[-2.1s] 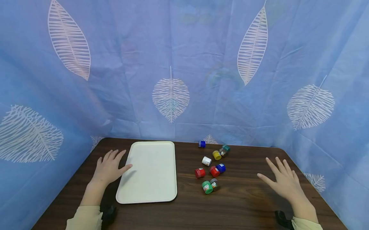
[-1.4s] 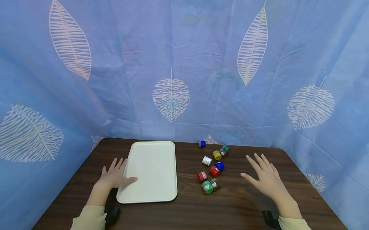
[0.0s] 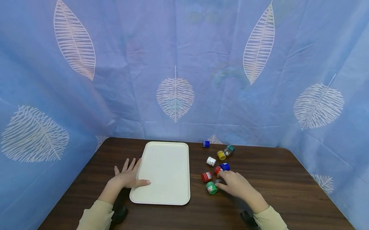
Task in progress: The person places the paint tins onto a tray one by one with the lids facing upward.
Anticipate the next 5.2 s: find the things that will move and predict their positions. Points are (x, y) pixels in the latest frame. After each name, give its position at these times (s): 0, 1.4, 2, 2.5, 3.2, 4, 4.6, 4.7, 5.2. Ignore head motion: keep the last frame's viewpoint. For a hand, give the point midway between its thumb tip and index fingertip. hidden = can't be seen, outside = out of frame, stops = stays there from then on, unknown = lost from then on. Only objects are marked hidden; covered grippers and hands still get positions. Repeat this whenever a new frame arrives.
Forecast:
brown-lidded paint tin: (219, 183) (198, 167) (176, 159) (166, 155) (157, 148) stops
right hand: (221, 183) (199, 168) (179, 160) (168, 155) (159, 149) (158, 147) (161, 143) (162, 143) (169, 148)

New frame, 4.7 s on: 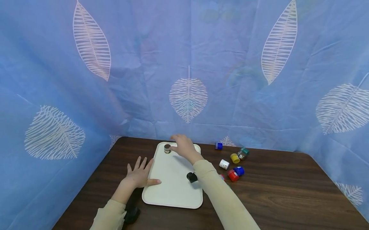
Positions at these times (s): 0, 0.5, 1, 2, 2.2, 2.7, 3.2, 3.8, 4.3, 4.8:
green paint tin: (228, 191) (228, 191) (228, 191) (228, 191) (228, 191) (226, 190) (226, 191) (224, 190) (219, 188) (210, 184)
right hand: (174, 143) (181, 149) (199, 160) (227, 183) (227, 187) (227, 191) (228, 194) (225, 192) (220, 190) (210, 184)

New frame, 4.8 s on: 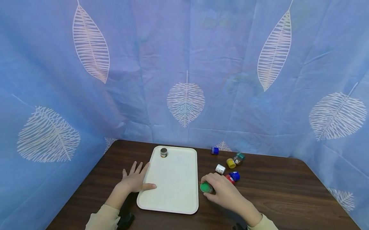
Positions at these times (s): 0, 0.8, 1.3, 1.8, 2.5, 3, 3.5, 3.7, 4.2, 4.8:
green paint tin: (206, 188) (188, 171) (179, 162) (176, 158) (177, 155) (179, 154) stops
right hand: (207, 189) (189, 172) (180, 163) (177, 159) (179, 156) (181, 153) (181, 153) (181, 153) (184, 153) (203, 162)

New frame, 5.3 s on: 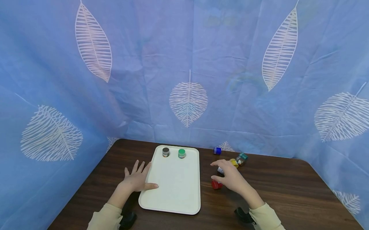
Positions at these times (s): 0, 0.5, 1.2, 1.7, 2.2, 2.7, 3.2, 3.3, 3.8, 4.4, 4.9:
red paint tin: (217, 185) (217, 185) (216, 184) (216, 183) (216, 183) (214, 179) (210, 175) (208, 173) (198, 165) (194, 157) (194, 155)
right hand: (216, 171) (217, 181) (217, 185) (217, 185) (216, 183) (214, 178) (210, 174) (209, 173) (199, 165) (196, 158) (197, 156)

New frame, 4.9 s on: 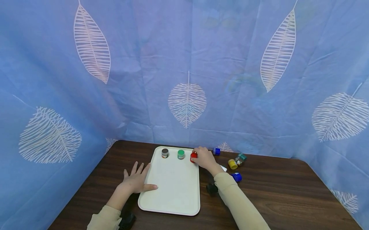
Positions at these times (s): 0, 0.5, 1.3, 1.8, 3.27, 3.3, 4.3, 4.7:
white paint tin: (224, 169) (224, 169) (224, 169) (224, 169) (220, 169) (219, 169) (201, 164) (190, 164)
right hand: (196, 157) (197, 154) (198, 156) (201, 163) (222, 168) (222, 168) (203, 164) (192, 164)

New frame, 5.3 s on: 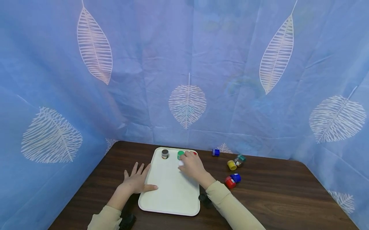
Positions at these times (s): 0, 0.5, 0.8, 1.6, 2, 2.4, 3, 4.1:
white paint tin: (181, 164) (172, 162) (168, 163) (160, 165) stops
right hand: (184, 164) (175, 163) (171, 162) (163, 166) (163, 166) (168, 165) (191, 166) (227, 178)

